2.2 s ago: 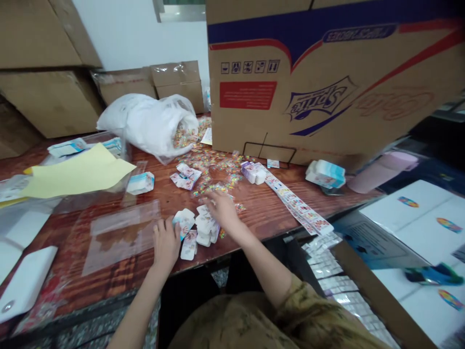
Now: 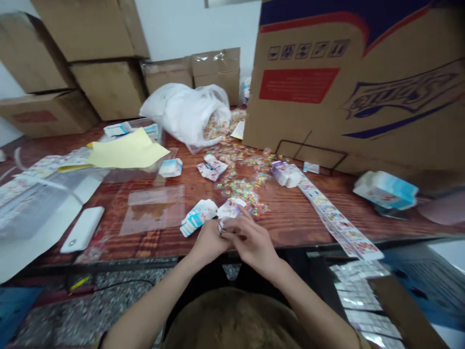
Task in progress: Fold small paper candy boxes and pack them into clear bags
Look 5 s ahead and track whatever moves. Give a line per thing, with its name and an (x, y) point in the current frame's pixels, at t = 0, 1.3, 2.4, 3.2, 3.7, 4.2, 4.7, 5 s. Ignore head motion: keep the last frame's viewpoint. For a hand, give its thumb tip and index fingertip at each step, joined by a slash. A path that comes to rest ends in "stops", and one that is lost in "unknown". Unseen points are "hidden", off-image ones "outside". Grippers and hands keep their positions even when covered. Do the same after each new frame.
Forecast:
small purple and white candy box: (226, 226) (229, 230) (232, 234) (206, 176) (211, 197) stops
small purple and white candy box: hidden hidden hidden hidden (229, 210) (230, 226) stops
left hand: (234, 239)/(230, 241) (228, 229)/(227, 228) (229, 229)/(229, 231) (211, 178)/(209, 170) (230, 217)/(229, 205) (251, 236)/(243, 236) (255, 241)/(243, 232) (238, 230)/(236, 224)
right hand: (229, 233)/(223, 236) (233, 233)/(232, 226) (238, 233)/(232, 231) (227, 204)/(232, 202) (231, 200)/(233, 206) (238, 225)/(239, 230) (239, 224)/(237, 213) (238, 223)/(235, 218)

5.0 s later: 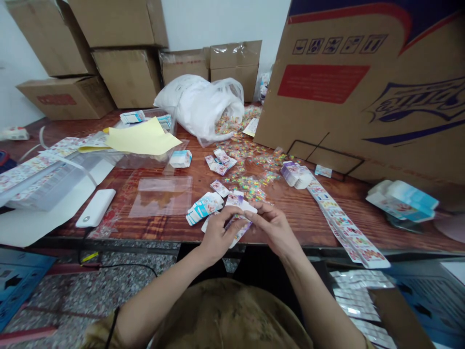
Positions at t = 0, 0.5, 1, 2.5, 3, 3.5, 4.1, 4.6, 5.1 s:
small purple and white candy box: (240, 217) (239, 213) (239, 214) (198, 169) stops
small purple and white candy box: hidden hidden hidden (232, 202) (234, 213) (234, 219) (238, 215) (241, 212) (239, 209)
left hand: (245, 219)/(243, 215) (236, 214)/(236, 213) (234, 214)/(235, 213) (239, 209)/(231, 202) (241, 225)/(240, 233) (239, 227)/(237, 228) (256, 238)/(247, 227) (251, 223)/(242, 207) (232, 208)/(232, 205)
right hand: (246, 213)/(243, 209) (243, 217)/(242, 211) (246, 220)/(239, 216) (238, 201)/(239, 207) (236, 211)/(239, 218) (238, 216)/(240, 224) (248, 214)/(252, 208) (245, 214)/(244, 205) (244, 218)/(239, 212)

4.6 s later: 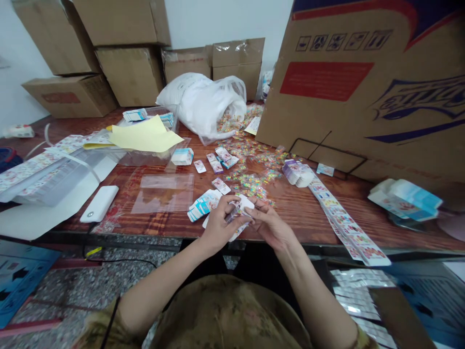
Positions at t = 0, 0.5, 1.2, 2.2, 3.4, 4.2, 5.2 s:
small purple and white candy box: (242, 207) (240, 204) (241, 205) (212, 176) stops
small purple and white candy box: hidden hidden hidden (237, 205) (245, 215) (246, 207) (211, 178)
left hand: (252, 219)/(242, 203) (233, 204)/(233, 201) (236, 205)/(236, 200) (238, 221)/(231, 209) (260, 236)/(249, 227) (241, 203)/(240, 203) (213, 177)/(214, 178)
right hand: (246, 210)/(245, 202) (244, 214)/(240, 208) (249, 217)/(241, 210) (233, 203)/(235, 202) (248, 214)/(251, 200) (256, 211)/(248, 212) (243, 210)/(242, 194)

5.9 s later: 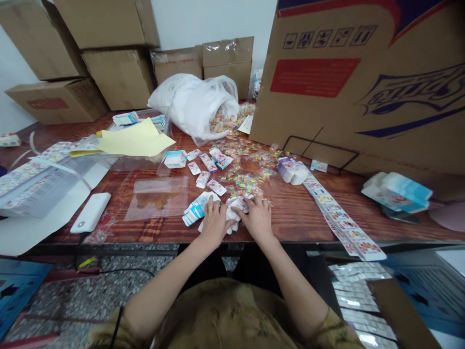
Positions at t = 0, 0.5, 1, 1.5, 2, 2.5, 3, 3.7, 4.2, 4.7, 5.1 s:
small purple and white candy box: (238, 205) (239, 204) (238, 209) (241, 216) (243, 215) (245, 215) (249, 210) (246, 209) (239, 206) (195, 157) (188, 173)
left hand: (233, 219)/(227, 208) (235, 219)/(229, 209) (240, 220)/(233, 203) (249, 227)/(245, 229) (262, 236)/(250, 228) (260, 235)/(248, 218) (250, 215)/(246, 214) (245, 213)/(246, 217) (237, 203)/(237, 204) (209, 162)/(201, 150) (235, 216)/(232, 203)
right hand: (235, 205)/(243, 200) (239, 202)/(246, 196) (244, 198)/(247, 204) (244, 216)/(245, 223) (250, 215)/(251, 199) (248, 220)/(246, 208) (252, 212)/(251, 210) (251, 213)/(249, 208) (241, 221)/(236, 206) (233, 202)/(239, 202) (236, 200)/(238, 202)

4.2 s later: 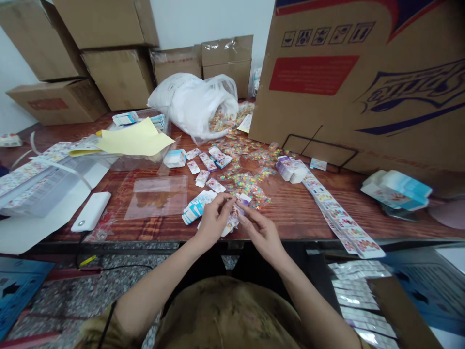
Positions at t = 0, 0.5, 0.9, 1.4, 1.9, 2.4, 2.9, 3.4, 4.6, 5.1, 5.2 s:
small purple and white candy box: (237, 204) (194, 156) (187, 173) stops
small purple and white candy box: hidden hidden (233, 206) (236, 203) (244, 210) (244, 209) (242, 203) (242, 206) (192, 167) stops
left hand: (235, 202)/(236, 202) (208, 161)/(200, 149) (234, 214)/(231, 201) (255, 218)/(246, 222) (262, 232)/(252, 220) (247, 212)/(247, 211) (239, 208)/(241, 208) (237, 207)/(238, 210) (234, 221)/(228, 210) (239, 214)/(231, 198) (238, 210)/(236, 199)
right hand: (239, 219)/(234, 204) (232, 201)/(239, 200) (235, 199)/(238, 201) (242, 202)/(243, 208) (246, 207)/(247, 199) (247, 209)/(244, 205) (246, 210)/(244, 204) (248, 216)/(239, 205) (233, 202)/(236, 199) (239, 196)/(240, 202) (239, 201)/(239, 206)

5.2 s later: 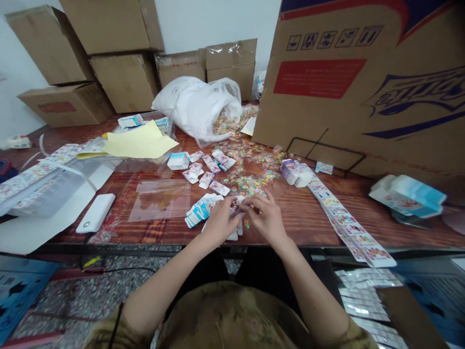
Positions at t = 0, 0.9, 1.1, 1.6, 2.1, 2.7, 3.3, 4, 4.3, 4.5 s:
small purple and white candy box: (237, 207) (244, 218) (245, 220) (245, 217) (242, 216) (239, 217) (195, 169) (196, 158) stops
left hand: (242, 214)/(240, 202) (265, 238)/(254, 228) (265, 242)/(253, 229) (258, 232)/(245, 215) (240, 215)/(242, 220) (235, 217)/(235, 212) (200, 172)/(198, 168) (233, 221)/(228, 216) (233, 221)/(228, 214) (233, 221)/(229, 210)
right hand: (243, 205)/(242, 211) (250, 217)/(249, 202) (249, 222)/(249, 211) (249, 222)/(248, 210) (248, 217)/(247, 215) (245, 220)/(245, 218) (241, 203)/(236, 196) (234, 204)/(240, 196) stops

